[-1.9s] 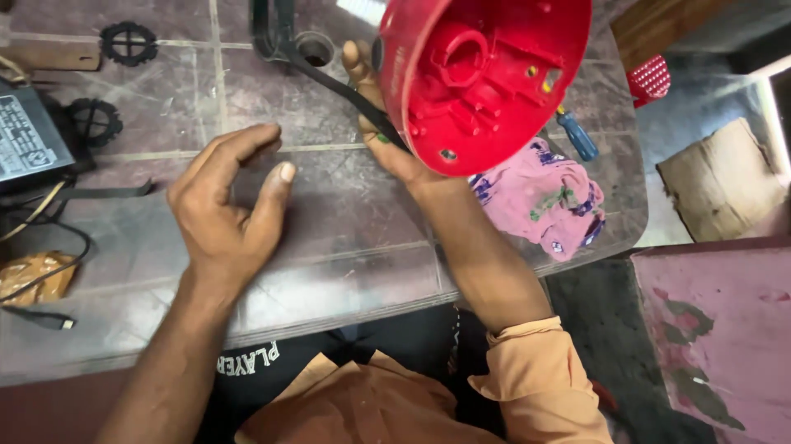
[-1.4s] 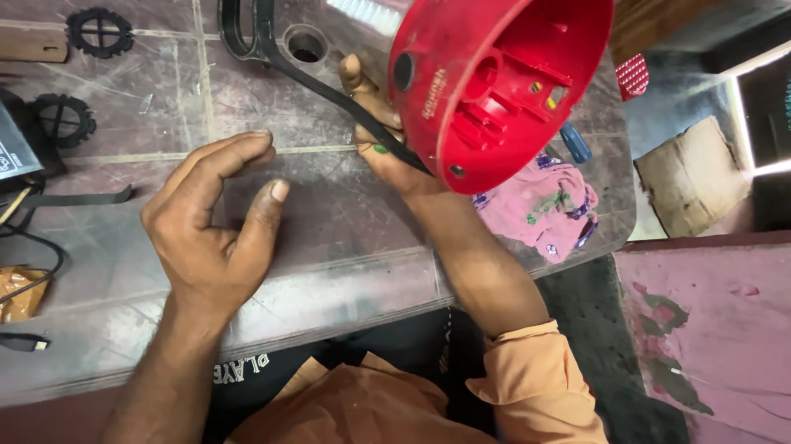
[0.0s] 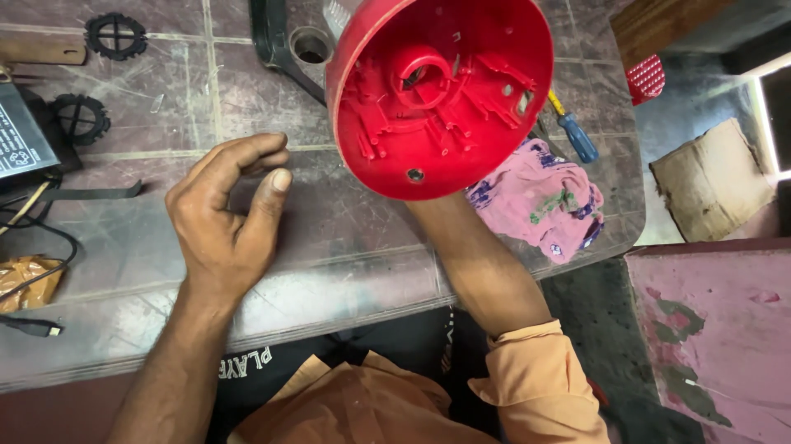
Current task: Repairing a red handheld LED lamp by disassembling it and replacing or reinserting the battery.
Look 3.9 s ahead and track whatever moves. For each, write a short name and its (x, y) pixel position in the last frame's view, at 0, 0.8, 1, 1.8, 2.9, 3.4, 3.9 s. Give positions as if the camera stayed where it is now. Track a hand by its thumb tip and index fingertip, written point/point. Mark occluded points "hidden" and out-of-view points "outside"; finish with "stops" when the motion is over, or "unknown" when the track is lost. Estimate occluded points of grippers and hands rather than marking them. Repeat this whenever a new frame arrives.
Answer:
red LED lamp housing: (439, 89) (461, 94) (441, 98) (360, 131) (298, 140) (275, 118) (282, 112)
small green screwdriver: hidden hidden hidden hidden (381, 108) (446, 91) (444, 149)
left hand: (288, 169)/(277, 138) (288, 179)/(283, 146) (287, 177)/(279, 145) (251, 209)/(246, 122) (179, 36)/(261, 50) (164, 46)/(181, 52) (182, 17)/(169, 5)
right hand: (412, 74)/(372, 66) (435, 121)/(400, 110) (433, 120)/(395, 108) (399, 90)/(334, 77) (396, 93)/(341, 64) (446, 101)/(431, 85) (456, 83)/(470, 53)

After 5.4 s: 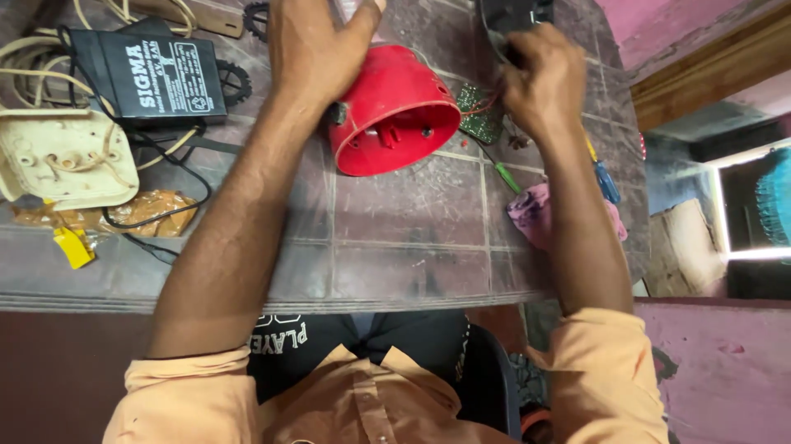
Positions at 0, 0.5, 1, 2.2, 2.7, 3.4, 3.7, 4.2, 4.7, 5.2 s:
red LED lamp housing: (389, 101) (370, 108) (347, 115) stops
black Sigma battery: (154, 78) (154, 78) hidden (205, 149) (251, 215) (253, 213) (213, 200) (209, 195) stops
round black base cover: (512, 25) (458, 175) (438, 192) (438, 192) (438, 192) (451, 189) (453, 191) (453, 187) (491, 152) (504, 157)
right hand: (506, 72)/(511, 47) (483, 223)/(474, 210) (502, 223)/(504, 205) (514, 222)/(518, 214) (510, 222)/(512, 215) (487, 204)/(507, 186) (489, 198)/(500, 185) (501, 187)/(516, 169) (504, 171)/(530, 137) (512, 181)/(523, 160)

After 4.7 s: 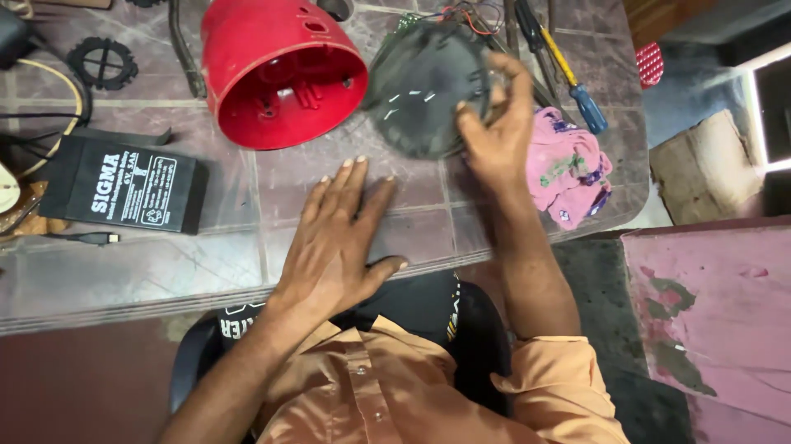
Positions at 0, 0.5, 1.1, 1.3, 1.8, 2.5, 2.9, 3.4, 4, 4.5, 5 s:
black Sigma battery: (126, 185) (126, 185) (126, 185) (126, 185) (126, 185) (126, 185) (126, 185) (126, 185) (142, 202) (331, 214) (334, 215)
round black base cover: (429, 90) (425, 90) (465, 112) (461, 170) (464, 167) (500, 173) (420, 171) (444, 171) (427, 184) stops
left hand: (401, 266)/(387, 180) (402, 261)/(381, 186) (401, 262)/(376, 191) (400, 262)/(371, 192) (371, 243)/(347, 181) (269, 245)/(243, 203) (341, 276)/(298, 218) (151, 261)/(89, 135) (155, 221)/(143, 171) (331, 241)/(362, 200) (330, 242)/(350, 197)
right hand: (456, 112)/(479, 67) (460, 120)/(464, 94) (506, 126)/(540, 94) (499, 158)/(509, 110) (498, 160)/(503, 118) (523, 175)/(513, 132) (483, 166)/(481, 122) (516, 157)/(511, 125) (465, 173)/(503, 132) (355, 260)/(384, 186) (337, 264)/(367, 184)

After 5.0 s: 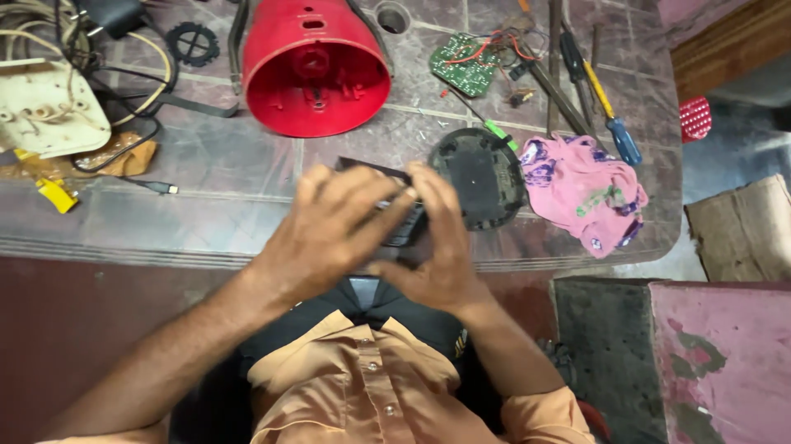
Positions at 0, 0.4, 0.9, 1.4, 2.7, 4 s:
red LED lamp housing: (315, 65) (315, 65) (322, 52) (371, 41) (368, 45) (296, 45)
black Sigma battery: (381, 203) (394, 158) (410, 172) (476, 118) (349, 44) (381, 176)
left hand: (374, 227)/(403, 185) (408, 222)/(394, 130) (285, 78)/outside (307, 62)/outside (308, 110)/(334, 91) (286, 104)/(287, 56)
right hand: (378, 249)/(422, 175) (428, 200)/(396, 154) (406, 216)/(410, 151) (458, 180)/(535, 76) (360, 115)/outside (435, 139)/(445, 62)

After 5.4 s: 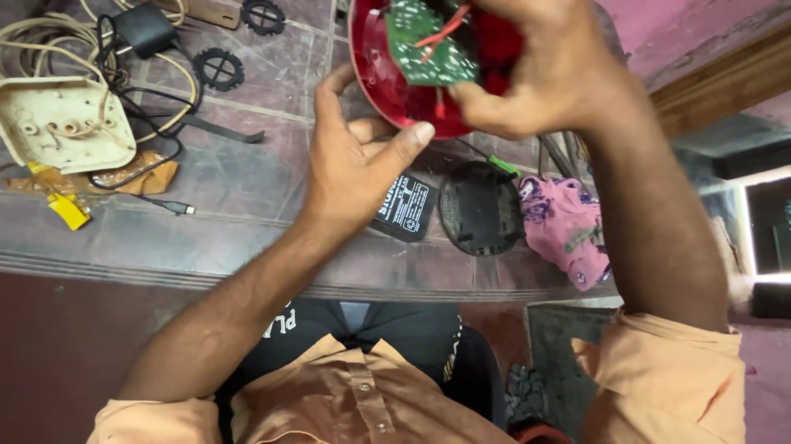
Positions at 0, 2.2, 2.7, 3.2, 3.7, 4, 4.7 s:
red LED lamp housing: (426, 64) (431, 79) (437, 92) (439, 84) (452, 92) stops
green circuit board with wires: (433, 44) hidden (602, 46) (540, 67) (435, 103) (431, 111) (430, 111)
left hand: (418, 127)/(361, 69) (409, 159)/(346, 73) (414, 178)/(354, 92) (418, 171)/(356, 87) (430, 179)/(369, 93) stops

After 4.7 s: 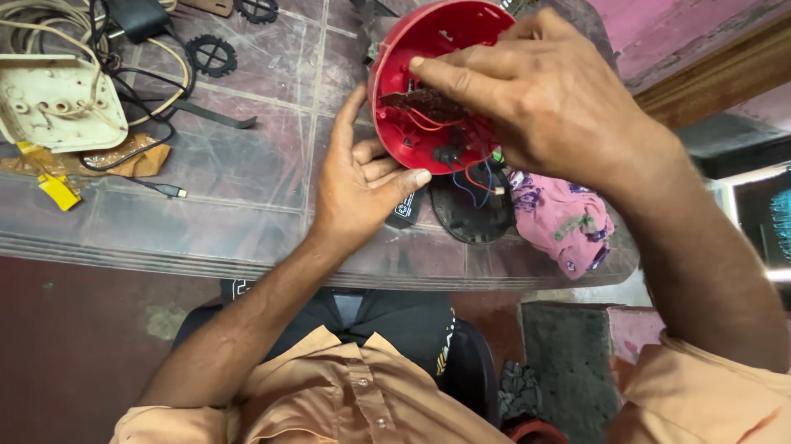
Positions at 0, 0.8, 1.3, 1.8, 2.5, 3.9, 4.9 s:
red LED lamp housing: (442, 86) (434, 68) (428, 82) (435, 76) (442, 78) (435, 74) (405, 115)
green circuit board with wires: (426, 105) (493, 18) (454, 53) (430, 90) (427, 95) (433, 82) (424, 118)
left hand: (422, 176)/(360, 89) (409, 162)/(351, 82) (410, 163)/(352, 87) (413, 164)/(349, 91) (407, 159)/(372, 109) (352, 112)/(354, 92) (390, 88)/(416, 65)
right hand: (475, 130)/(422, 60) (563, 68)/(547, 32) (516, 37)/(511, 29) (445, 83)/(468, 98) (439, 103)/(459, 109) (443, 108)/(459, 58) (434, 140)/(447, 105)

